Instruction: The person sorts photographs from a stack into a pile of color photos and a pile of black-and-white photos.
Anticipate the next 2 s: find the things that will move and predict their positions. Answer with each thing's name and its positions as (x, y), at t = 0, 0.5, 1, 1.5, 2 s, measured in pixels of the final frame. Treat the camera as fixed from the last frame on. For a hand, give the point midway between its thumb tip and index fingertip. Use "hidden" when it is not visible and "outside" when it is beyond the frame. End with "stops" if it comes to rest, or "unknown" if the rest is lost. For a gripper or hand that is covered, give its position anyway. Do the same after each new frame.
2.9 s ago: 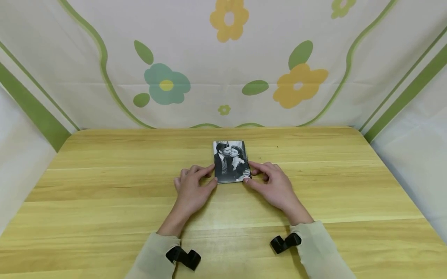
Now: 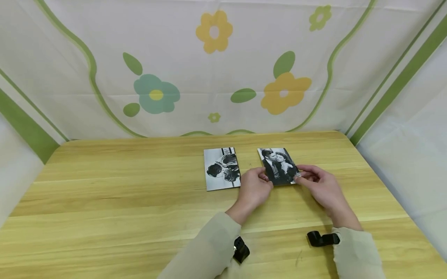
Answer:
left hand: (269, 177) (269, 179) (269, 179) (269, 177) (259, 173)

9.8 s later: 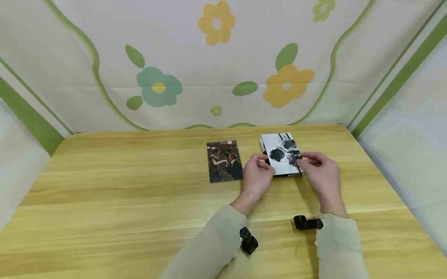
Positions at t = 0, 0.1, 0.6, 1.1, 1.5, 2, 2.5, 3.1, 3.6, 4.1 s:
left hand: (272, 164) (272, 165) (270, 167) (269, 168) (269, 168) (270, 168) (269, 167) (269, 168) (246, 167) (206, 166)
right hand: (301, 158) (300, 159) (297, 162) (297, 162) (297, 163) (297, 164) (298, 163) (297, 162) (286, 161) (249, 164)

